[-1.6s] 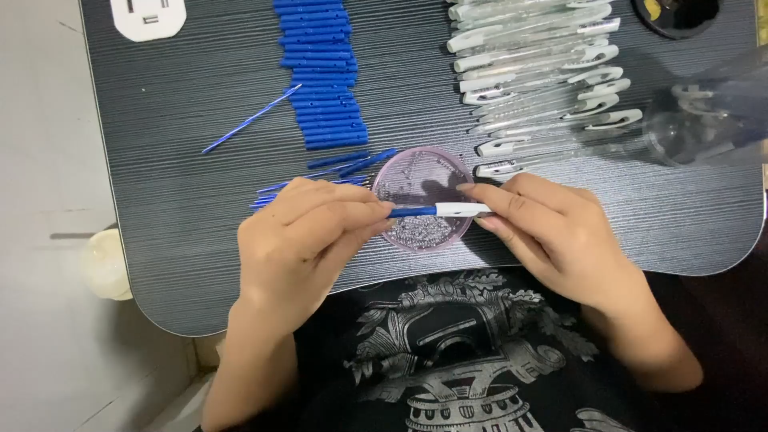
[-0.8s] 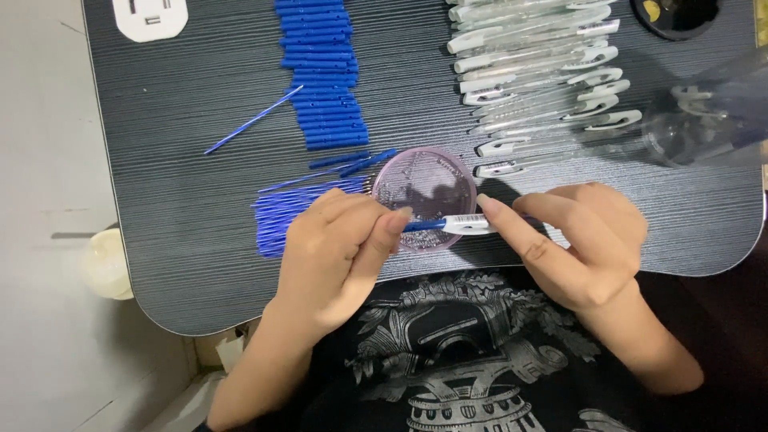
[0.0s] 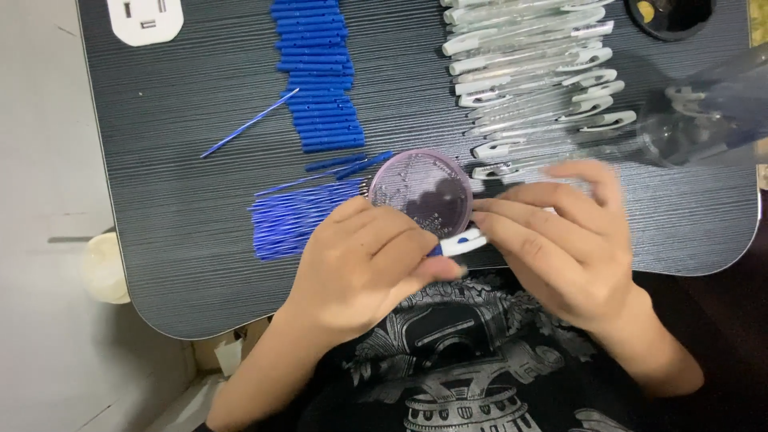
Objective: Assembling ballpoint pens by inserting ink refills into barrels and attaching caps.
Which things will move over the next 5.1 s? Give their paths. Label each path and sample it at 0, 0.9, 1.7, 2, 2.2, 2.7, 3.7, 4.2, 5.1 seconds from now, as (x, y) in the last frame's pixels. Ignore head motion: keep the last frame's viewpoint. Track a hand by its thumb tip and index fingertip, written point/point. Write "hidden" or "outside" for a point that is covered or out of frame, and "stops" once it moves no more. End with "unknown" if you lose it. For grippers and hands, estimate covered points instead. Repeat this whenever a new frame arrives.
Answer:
clear pen barrel with white clip: (540, 164) (540, 164) (504, 189) (511, 177) (529, 199) (499, 217) (495, 224) (492, 238) (529, 226)
left hand: (462, 269)/(425, 254) (346, 186)/(351, 189) (428, 204)/(420, 198) (430, 210)/(431, 196) (447, 213)/(450, 185) (440, 212)/(434, 200) (459, 251)/(465, 226) (451, 248)/(450, 241) (360, 184)/(364, 159)
right hand: (483, 224)/(477, 217) (634, 167)/(630, 173) (495, 195)/(466, 145) (516, 188)/(486, 147) (500, 199)/(487, 166) (494, 231)/(468, 210) (486, 233)/(470, 213) (481, 245)/(461, 225) (516, 229)/(489, 221)

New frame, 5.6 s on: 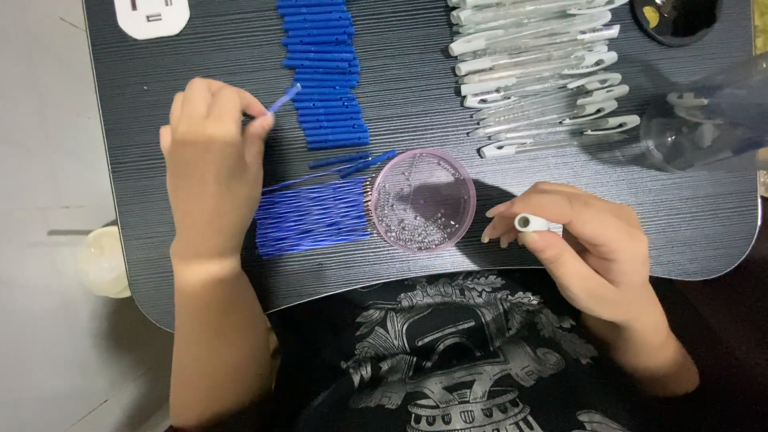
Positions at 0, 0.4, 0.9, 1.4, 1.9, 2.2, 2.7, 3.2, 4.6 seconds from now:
clear pen barrel with white clip: (547, 227) (509, 201) (499, 228) (541, 224) (534, 208) (521, 206) (488, 236) (498, 243) hidden
blue ink refill: (264, 113) (412, 196) (435, 227) hidden hidden hidden hidden hidden hidden
blue pen plunger: (368, 163) (368, 163) (368, 163) (368, 163) (392, 162) (446, 200) (450, 221) (453, 239) hidden
left hand: (262, 118)/(257, 120) (389, 194)/(397, 205) (416, 253)/(422, 176) (361, 168)/(357, 162) (370, 179)/(368, 174) (392, 212)/(408, 203) (437, 248)/(443, 233) (451, 255)/(428, 254) (401, 246)/(404, 234)
right hand: (528, 229)/(504, 226) (496, 206)/(489, 172) (481, 236)/(465, 210) (518, 223)/(499, 206) (511, 211)/(497, 187) (496, 213)/(496, 199) (472, 246)/(473, 225) (477, 254)/(487, 237) unknown

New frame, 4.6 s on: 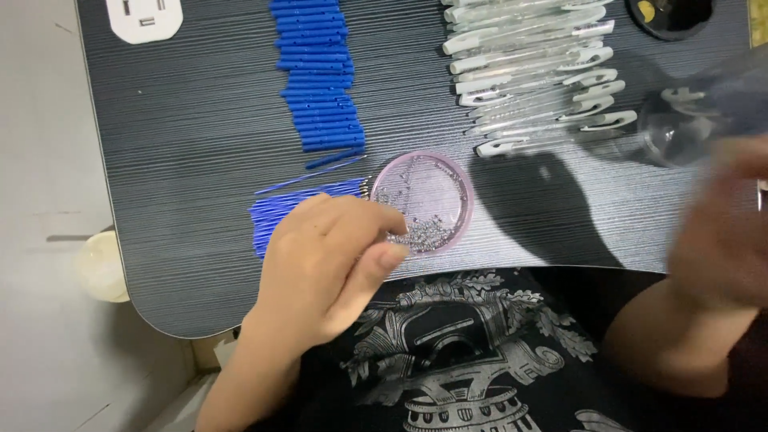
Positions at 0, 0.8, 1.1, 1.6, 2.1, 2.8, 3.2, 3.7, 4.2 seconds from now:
clear pen barrel with white clip: (541, 142) (525, 190) (525, 184) (524, 184) (512, 191) (584, 169) (577, 170) (520, 165) (515, 170)
blue ink refill: (311, 174) (311, 174) (311, 174) (311, 174) (311, 174) (314, 170) (320, 168) (388, 187) (407, 190)
left hand: (391, 250)/(396, 237) (411, 172)/(394, 184) (420, 190)/(417, 200) (423, 205)/(422, 216) (438, 218)/(436, 198) (305, 172)/(302, 164) (281, 177)/(298, 180) (319, 199)/(356, 196) (351, 212)/(380, 200)

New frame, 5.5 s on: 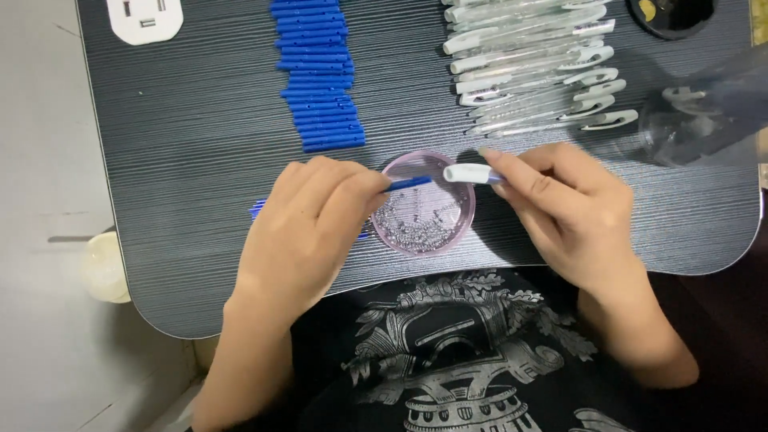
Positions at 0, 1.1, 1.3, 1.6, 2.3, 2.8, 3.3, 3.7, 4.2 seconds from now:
clear pen barrel with white clip: (516, 179) (502, 181) (506, 180) (501, 189) (505, 199) (485, 206) (417, 184) stops
blue pen plunger: (403, 184) (420, 204) (416, 211) (402, 216) (410, 219) hidden hidden hidden hidden
left hand: (374, 193)/(381, 186) (395, 218)/(404, 206) (410, 224)/(411, 202) (415, 227)/(412, 207) (411, 230)/(403, 221) (399, 216)/(397, 220) (301, 177)/(322, 196) stops
right hand: (500, 177)/(493, 155) (489, 186)/(464, 165) (473, 187)/(454, 172) (474, 198)/(451, 181) (479, 210)/(448, 193) (460, 206)/(446, 194) (522, 186)/(531, 166) (519, 192)/(519, 184) (522, 188)/(523, 188)

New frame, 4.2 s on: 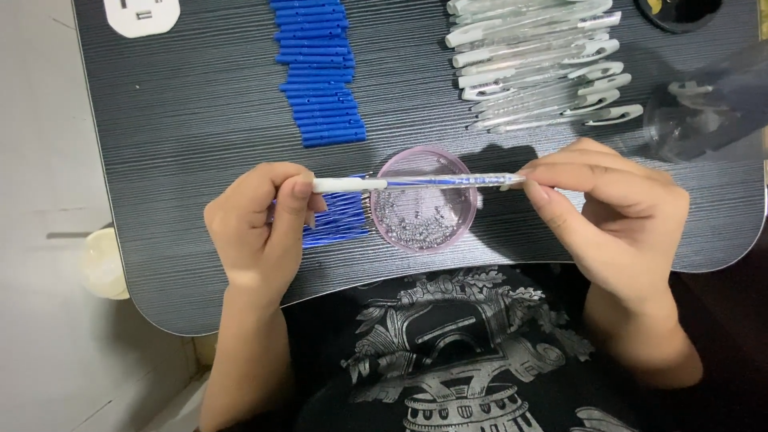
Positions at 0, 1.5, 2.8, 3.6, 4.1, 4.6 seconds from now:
clear pen barrel with white clip: (418, 182) (434, 275) (418, 268) (431, 292) stops
blue ink refill: (438, 182) (450, 288) (436, 282) (446, 302) stops
left hand: (297, 173)/(319, 193) (343, 196)/(361, 215) (318, 189)/(342, 199) (373, 262)/(365, 241) (367, 257)/(361, 239) (362, 253)/(358, 233)
right hand: (524, 184)/(525, 184) (517, 351)/(513, 344) (535, 349)/(505, 337) (539, 364)/(516, 360) (533, 377)/(521, 383) (531, 375)/(504, 362)

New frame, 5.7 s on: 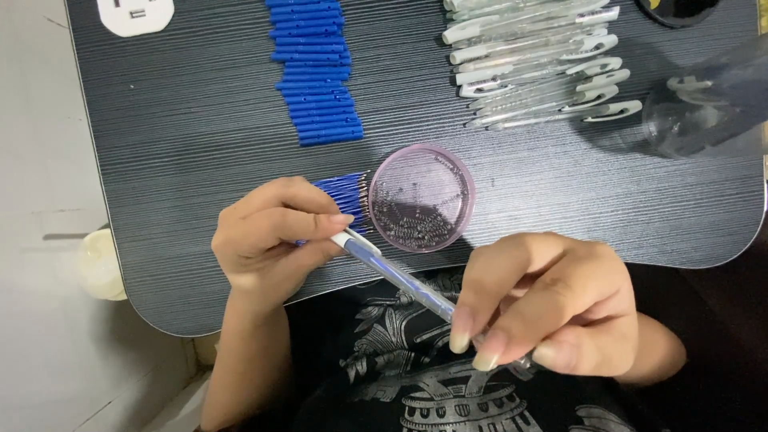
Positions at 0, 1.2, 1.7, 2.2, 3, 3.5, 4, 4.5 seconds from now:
clear pen barrel with white clip: (568, 118) (568, 118) (568, 118) (568, 118) (568, 118) (585, 167) (558, 165) (554, 165)
left hand: (350, 236)/(341, 227) (371, 248)/(358, 222) (353, 236)/(351, 216) (351, 232)/(347, 220) (333, 170)/(333, 154) (418, 204)/(414, 183) (424, 198)/(410, 202) (425, 198)/(421, 207)

